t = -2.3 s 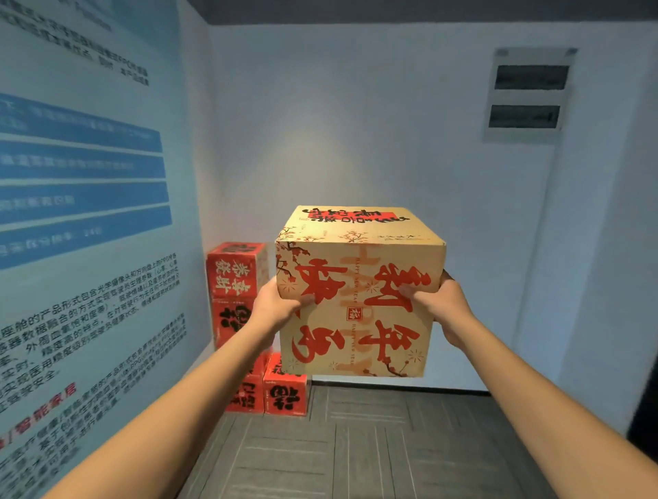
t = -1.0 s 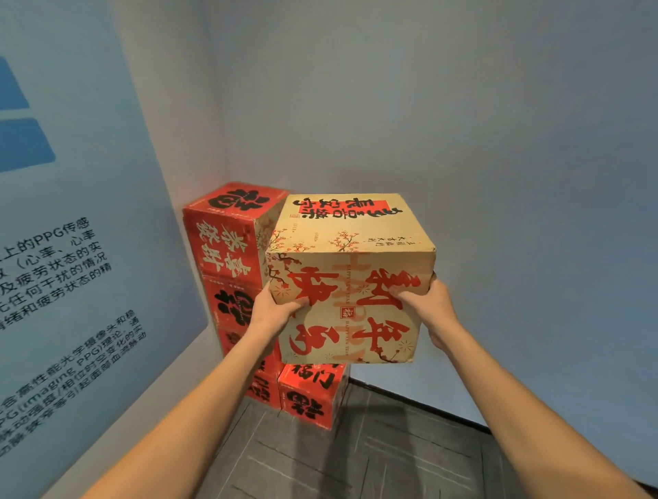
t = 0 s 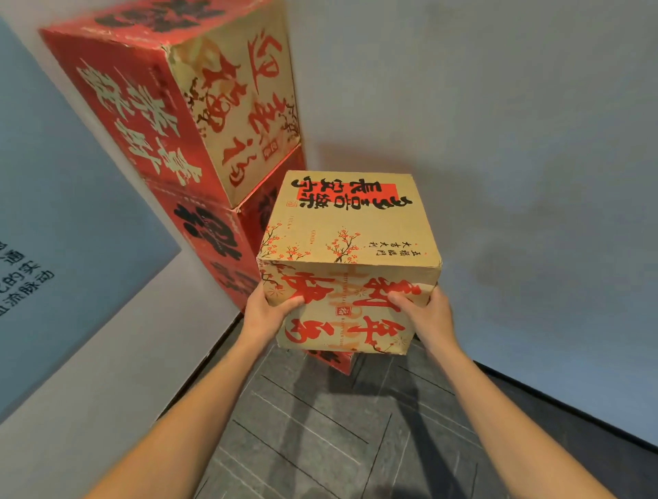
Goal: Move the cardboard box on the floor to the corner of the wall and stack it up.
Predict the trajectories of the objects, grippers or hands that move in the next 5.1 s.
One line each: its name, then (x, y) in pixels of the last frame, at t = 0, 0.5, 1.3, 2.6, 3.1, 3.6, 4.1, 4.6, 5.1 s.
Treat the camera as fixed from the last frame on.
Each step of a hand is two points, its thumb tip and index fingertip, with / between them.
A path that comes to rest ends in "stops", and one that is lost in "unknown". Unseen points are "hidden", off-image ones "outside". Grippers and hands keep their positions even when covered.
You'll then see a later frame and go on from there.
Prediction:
tan box with black calligraphy on a red label: (347, 262) (333, 316) (327, 325) (320, 330) (316, 322) (317, 320) (312, 290) (312, 290) hidden
left hand: (302, 299)/(287, 281) (307, 323)/(296, 311) (304, 325)/(294, 313) (279, 315)/(279, 317) (272, 301)/(274, 301) (274, 301)/(272, 299) (282, 331)/(279, 323) (128, 346)/(124, 331) unknown
right hand: (388, 292)/(406, 284) (362, 323)/(374, 313) (355, 329)/(368, 319) (361, 337)/(368, 322) (350, 336)/(358, 317) (349, 337)/(358, 317) (346, 342)/(354, 324) (193, 315)/(211, 294) unknown

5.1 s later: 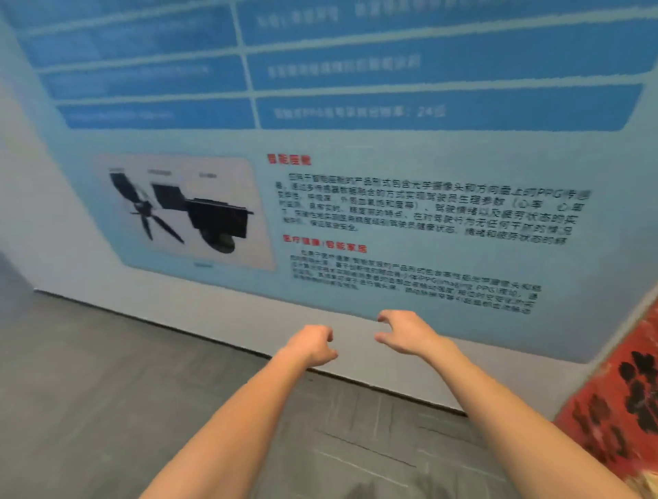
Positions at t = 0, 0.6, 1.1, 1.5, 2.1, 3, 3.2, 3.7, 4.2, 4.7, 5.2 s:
left hand: (335, 352)/(329, 338) outside outside outside outside outside outside outside outside unknown
right hand: (375, 335)/(380, 320) outside outside outside outside outside outside outside outside unknown

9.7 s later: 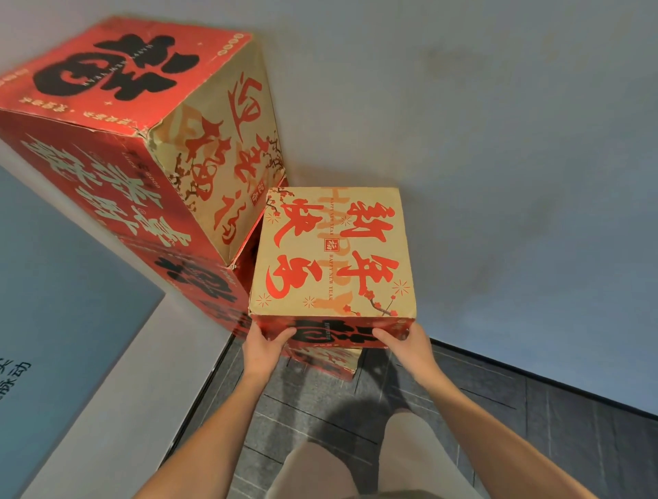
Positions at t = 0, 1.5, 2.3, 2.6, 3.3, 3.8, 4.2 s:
tan-topped box with a large black 福 on a red side: (333, 265) (310, 264) (305, 257) (298, 257) (326, 255) hidden hidden
left hand: (295, 330)/(273, 313) (251, 287)/(252, 296) (245, 272)/(245, 285) (247, 278)/(239, 279) (57, 498)/(20, 493) unknown
right hand: (372, 330)/(385, 313) (375, 311)/(380, 301) (361, 305)/(373, 297) (354, 296)/(365, 285) (135, 399)/(138, 358) unknown

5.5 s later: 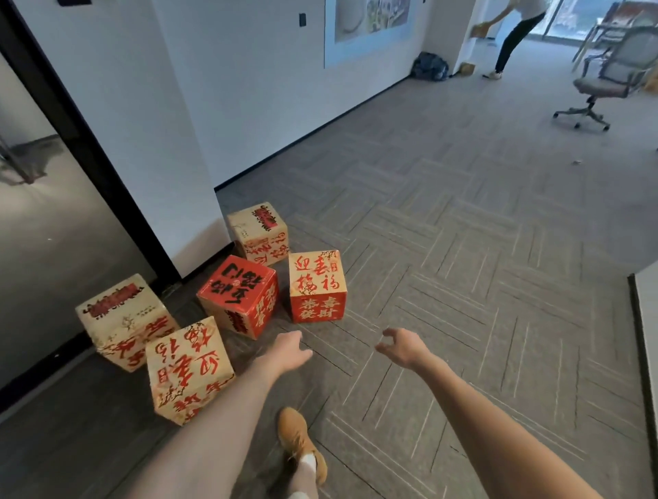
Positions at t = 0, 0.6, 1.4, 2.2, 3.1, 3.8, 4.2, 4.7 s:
tan-topped box with gold 恭喜發財 on a red side: (318, 285) (318, 285) (318, 285) (318, 289) (243, 59) outside hidden hidden
left hand: (312, 351)/(300, 339) (295, 289)/(287, 291) (305, 312)/(290, 307) (302, 279)/(295, 277) (210, 9)/(196, 2) outside unknown
right hand: (375, 345)/(385, 334) (335, 276)/(344, 277) (337, 305)/(346, 298) (329, 274)/(334, 268) (262, 8)/outside outside unknown

